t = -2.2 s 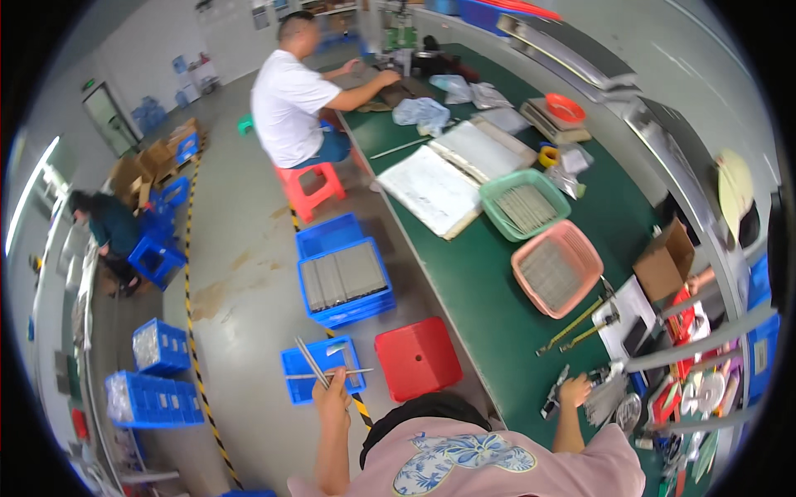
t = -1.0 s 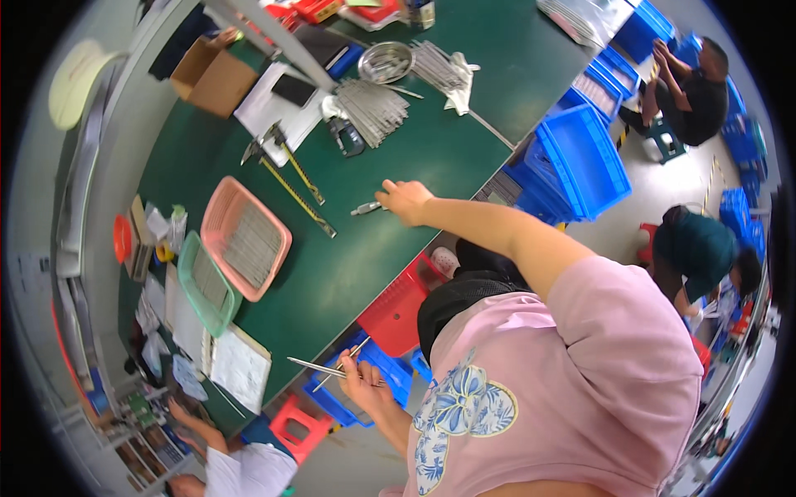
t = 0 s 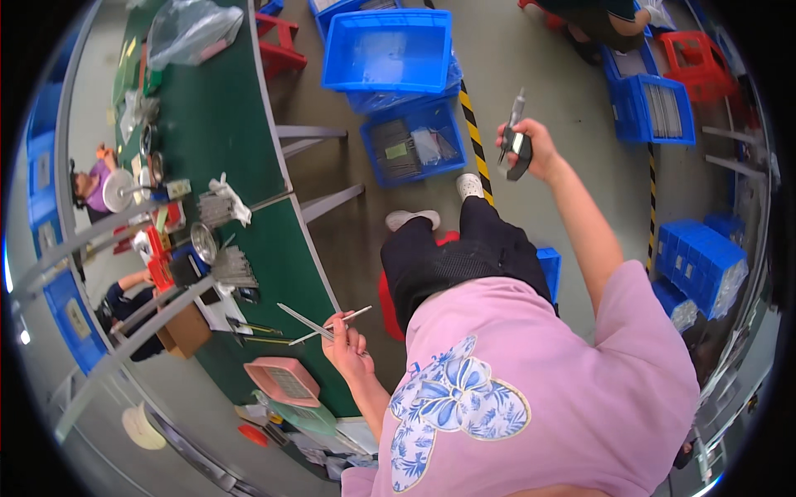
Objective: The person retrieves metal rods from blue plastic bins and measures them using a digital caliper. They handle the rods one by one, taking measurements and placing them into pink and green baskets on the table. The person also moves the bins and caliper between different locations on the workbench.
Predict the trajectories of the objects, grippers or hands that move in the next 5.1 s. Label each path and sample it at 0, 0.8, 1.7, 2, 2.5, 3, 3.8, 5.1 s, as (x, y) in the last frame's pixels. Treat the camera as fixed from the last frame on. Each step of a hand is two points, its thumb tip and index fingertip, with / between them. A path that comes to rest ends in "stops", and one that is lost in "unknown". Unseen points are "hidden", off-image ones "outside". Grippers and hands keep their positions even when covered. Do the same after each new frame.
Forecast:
digital micrometer: (516, 144) (432, 235) (392, 195) (371, 173) (311, 296) stops
single metal rod: (331, 326) (331, 228) (322, 226) (308, 288) (291, 319) stops
pair of metal rods: (313, 326) (300, 214) (310, 214) (273, 278) (283, 322) stops
left hand: (334, 323)/(339, 317) (324, 230)/(331, 229) (327, 229)/(336, 229) (298, 286)/(302, 282) (290, 317)/(295, 312) (292, 317)/(297, 313) stops
right hand: (517, 126)/(502, 131) (422, 235)/(424, 239) (383, 199)/(384, 210) (367, 156)/(358, 170) (297, 274)/(298, 297) (297, 278)/(300, 301) (292, 286)/(302, 304) (295, 281)/(300, 303)

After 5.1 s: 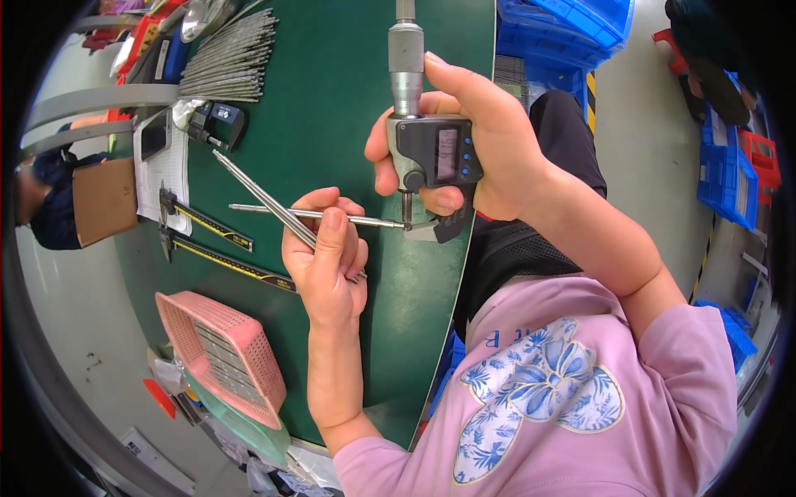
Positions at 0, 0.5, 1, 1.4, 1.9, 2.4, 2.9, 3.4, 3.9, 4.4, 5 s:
digital micrometer: (429, 150) (429, 151) (433, 152) (428, 152) (431, 151) (431, 151) (447, 133) (439, 144) (446, 131) (434, 143) (430, 148)
single metal rod: (318, 216) (317, 216) (317, 216) (316, 215) (318, 214) (320, 215) (322, 202) (323, 201) (317, 204) (316, 216) (317, 216)
pair of metal rods: (276, 207) (276, 208) (276, 209) (277, 206) (278, 206) (280, 205) (293, 188) (300, 194) (283, 197) (275, 204) (277, 207)
left hand: (330, 211)/(330, 190) (329, 214)/(334, 190) (326, 207)/(331, 187) (325, 208)/(333, 188) (324, 209)/(334, 189) (332, 211)/(331, 189) (360, 200)/(351, 180) (353, 195)/(351, 179) (341, 200)/(337, 179) (333, 212)/(332, 192) (334, 217)/(331, 191)
right hand: (436, 50)/(380, 149) (428, 56)/(389, 152) (425, 53)/(384, 158) (434, 52)/(380, 147) (421, 56)/(382, 157) (434, 51)/(382, 149) (457, 38)/(408, 124) (455, 97)/(393, 112) (463, 33)/(403, 109) (442, 54)/(390, 131) (422, 47)/(384, 140)

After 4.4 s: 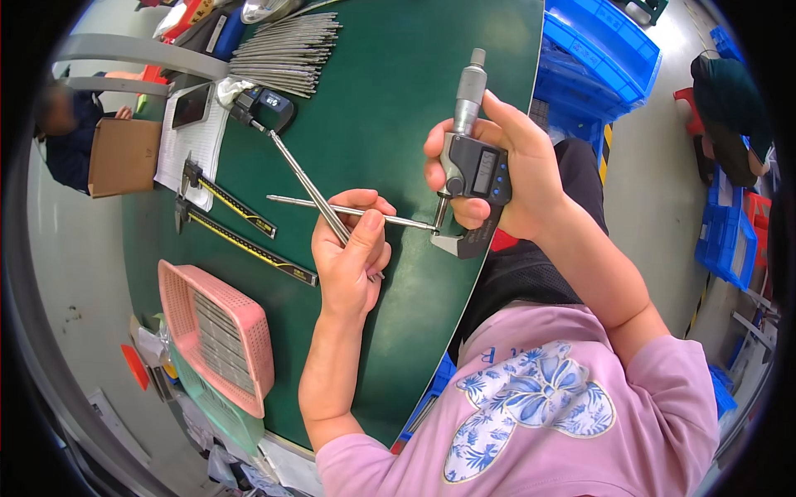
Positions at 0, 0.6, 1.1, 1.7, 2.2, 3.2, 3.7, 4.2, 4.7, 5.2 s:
single metal rod: (352, 212) (353, 213) (352, 212) (351, 215) (412, 219) (340, 224) (351, 229) stops
pair of metal rods: (316, 194) (318, 197) (319, 199) (317, 198) (373, 224) (337, 188) (365, 185) stops
left hand: (370, 212)/(370, 194) (370, 217)/(370, 193) (368, 216)/(369, 194) (347, 212)/(366, 196) (396, 249)/(440, 252) (362, 203)/(395, 196) (397, 221)/(416, 228) (399, 223)/(417, 227) (414, 241)/(414, 232) (418, 233)/(410, 229)
right hand: (492, 93)/(438, 150) (479, 84)/(432, 156) (487, 91)/(430, 155) (480, 92)/(423, 159) (450, 144)/(435, 147) (489, 92)/(434, 157) (476, 99)/(433, 160) (471, 90)/(435, 164) (473, 88)/(429, 168) (478, 88)/(426, 163)

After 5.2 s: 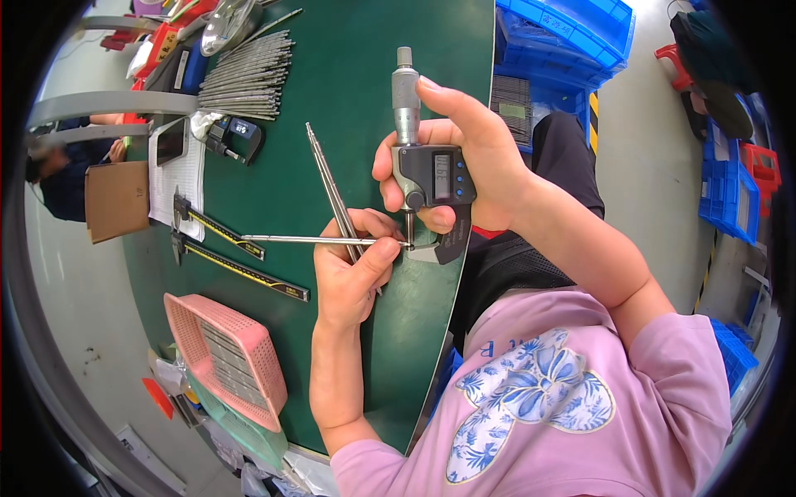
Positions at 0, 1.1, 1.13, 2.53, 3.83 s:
digital micrometer: (430, 175) (428, 177) (427, 177) (427, 178) (372, 164)
single metal rod: (327, 240) (329, 246) (328, 246) (332, 251) (280, 263)
pair of metal rods: (338, 203) (338, 200) (337, 200) (339, 201) (286, 230)
left hand: (391, 241)/(385, 237) (389, 247)/(378, 237) (388, 246)/(377, 238) (392, 256)/(375, 233) (295, 243)/(330, 261)
right hand: (427, 84)/(386, 171) (418, 88)/(386, 177) (419, 88)/(386, 177) (419, 92)/(384, 179) (326, 143)/(346, 157)

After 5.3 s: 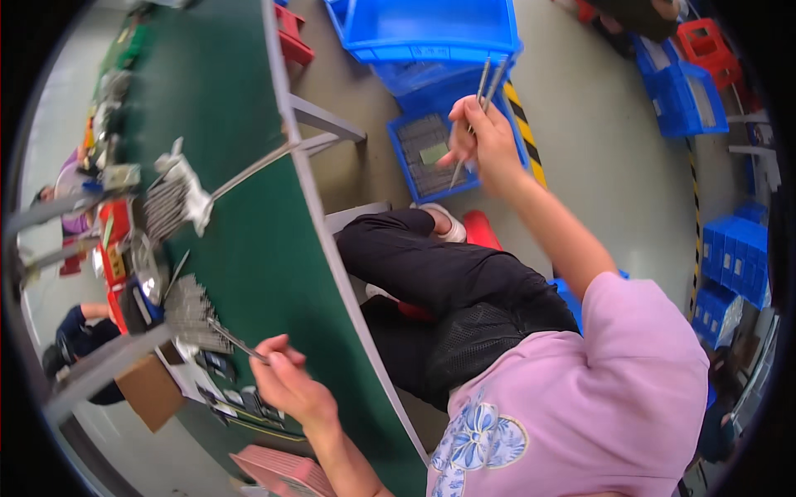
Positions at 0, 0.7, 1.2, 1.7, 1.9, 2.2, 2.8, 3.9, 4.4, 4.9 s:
digital micrometer: hidden hidden hidden hidden hidden hidden hidden (258, 436) (255, 400) (265, 415)
single metal rod: (244, 345) hidden hidden (264, 245) (269, 221) (273, 189) (243, 261) (338, 441) outside (384, 487)
empty blue plastic bin: (429, 22) (429, 22) (429, 22) (433, 13) (449, 40) (516, 130) (467, 149) (455, 302) stops
left hand: (275, 344)/(289, 334) (255, 287)/(251, 308) (257, 300)/(242, 317) (268, 249)/(274, 262) (270, 233)/(279, 244) (266, 220)/(274, 236) (259, 274)/(263, 281) (354, 449)/(365, 447) outside/(417, 494) (379, 487)/(389, 467)
right hand: (463, 122)/(450, 136) (438, 162)/(435, 161) (472, 190)/(475, 181) (462, 37)/(456, 50) (489, 76)/(482, 79) (556, 195)/(549, 196) (494, 183)/(495, 189) (362, 262)/(383, 262) (264, 361)/(247, 343) (270, 369)/(252, 362)

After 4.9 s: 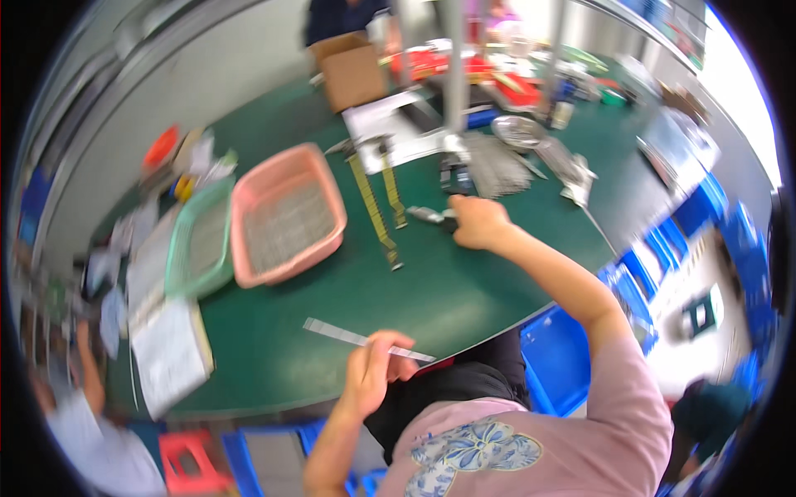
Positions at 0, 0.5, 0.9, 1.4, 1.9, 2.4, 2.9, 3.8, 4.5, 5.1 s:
digital micrometer: (443, 220) (448, 228) (397, 218) (411, 240) (414, 242) (414, 245) (414, 251) (414, 251) (412, 254) (409, 256)
single metal rod: (368, 342) (394, 272) (341, 273) (351, 286) (348, 284) (347, 284) (347, 288) stops
left hand: (383, 337)/(408, 346) (432, 284)/(437, 279) (374, 270)/(377, 270) (368, 283)/(374, 284) (369, 286)/(375, 287) (368, 287)/(372, 288) (385, 302)/(376, 293) stops
right hand: (462, 229)/(462, 213) (455, 195)/(453, 209) (430, 197)/(399, 205) (429, 214)/(401, 246) (423, 211)/(397, 249) (424, 211)/(395, 252) (420, 213)/(392, 256) (413, 217)/(393, 257) (415, 221)/(388, 258) (408, 219)/(388, 260)

